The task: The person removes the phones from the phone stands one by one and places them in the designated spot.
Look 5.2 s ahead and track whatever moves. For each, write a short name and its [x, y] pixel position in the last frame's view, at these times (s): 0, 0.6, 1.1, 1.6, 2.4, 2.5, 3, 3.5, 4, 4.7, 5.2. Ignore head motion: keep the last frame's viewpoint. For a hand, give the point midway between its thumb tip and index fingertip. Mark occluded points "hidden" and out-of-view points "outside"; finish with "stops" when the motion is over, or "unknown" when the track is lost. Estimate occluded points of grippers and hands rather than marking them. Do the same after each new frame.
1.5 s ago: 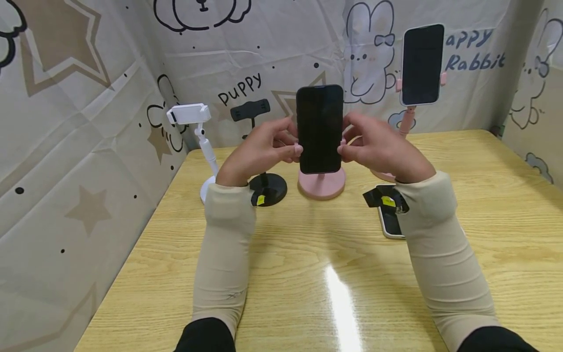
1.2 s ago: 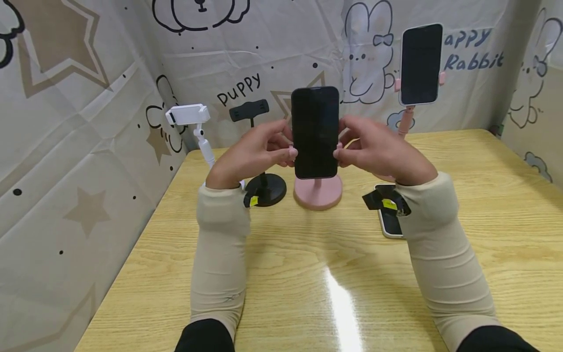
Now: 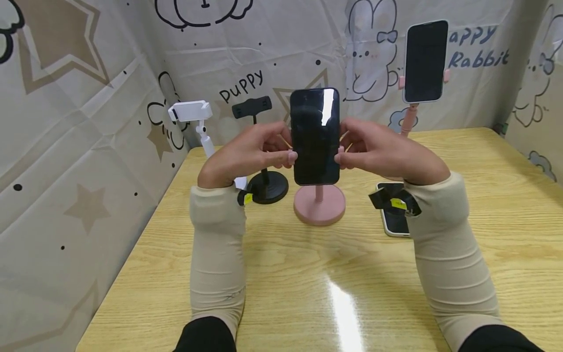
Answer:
right hand: [325, 151] [313, 126] [302, 123] [299, 123] [299, 124] [300, 125] [301, 124] [308, 121] [311, 123] stops

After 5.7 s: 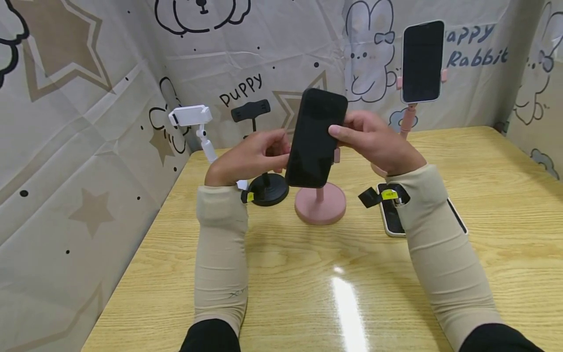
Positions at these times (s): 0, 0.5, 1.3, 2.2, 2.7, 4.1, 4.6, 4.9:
black phone: [316, 139] [315, 141] [311, 142] [343, 122] [357, 116] [359, 160] [358, 180] [358, 187]
short pink phone stand: [319, 192] [320, 193] [319, 194] [318, 181] [316, 169] [311, 164] stops
left hand: [284, 159] [286, 159] [293, 154] [291, 151] [289, 144] [284, 138] stops
right hand: [318, 133] [328, 136] [318, 131] [360, 118] [367, 110] [357, 135] [353, 155] [353, 162]

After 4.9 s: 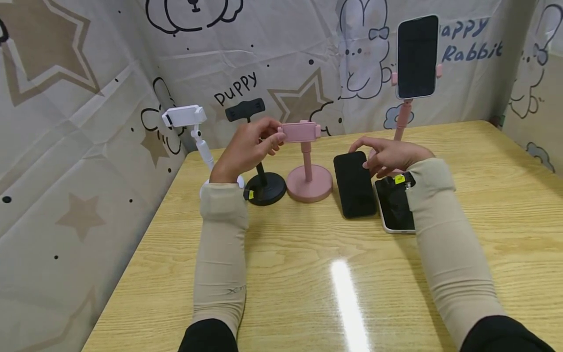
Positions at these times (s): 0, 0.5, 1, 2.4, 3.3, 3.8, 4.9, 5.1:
black phone: [355, 185] [357, 190] [360, 199] [362, 205] [365, 208] stops
left hand: [279, 137] [279, 137] [279, 137] [278, 137] [278, 137] [278, 135] [300, 121] [334, 124]
right hand: [349, 159] [350, 166] [348, 174] [339, 188] [340, 190] [338, 183] [378, 92] [399, 80]

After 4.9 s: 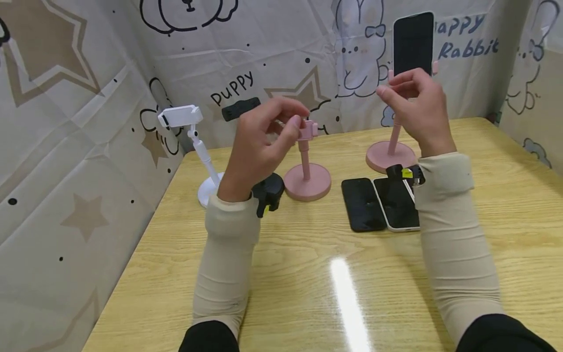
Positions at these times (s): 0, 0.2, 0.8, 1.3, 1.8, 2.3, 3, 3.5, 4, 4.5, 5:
phone with light blue case: [413, 52] [413, 52] [413, 52] [415, 55] [416, 55] [414, 56] [410, 58] [408, 58] [401, 59] [405, 41] [413, 31]
tall pink phone stand: [396, 130] [396, 130] [396, 130] [403, 120] [403, 119] [401, 120] [398, 122] [396, 123] [391, 122] [391, 111] [396, 117]
left hand: [296, 120] [329, 124] [390, 87] [385, 72] [388, 73] [385, 75] [376, 74] [374, 73] [373, 76] [369, 62] [376, 59]
right hand: [374, 91] [395, 78] [430, 69] [427, 76] [424, 79] [420, 80] [418, 82] [415, 86] [410, 85] [415, 71] [427, 66]

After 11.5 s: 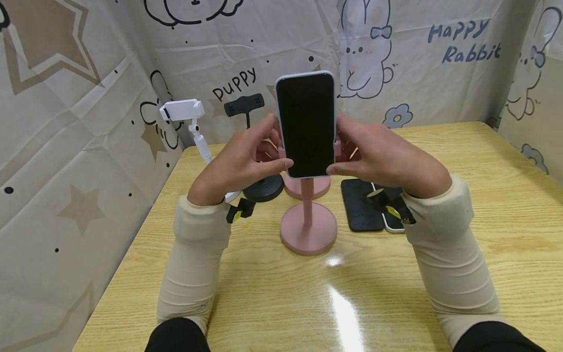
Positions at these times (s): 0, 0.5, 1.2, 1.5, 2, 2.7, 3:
right hand: [317, 154] [321, 156] [295, 116] [301, 116] [300, 114] [293, 112] [292, 113]

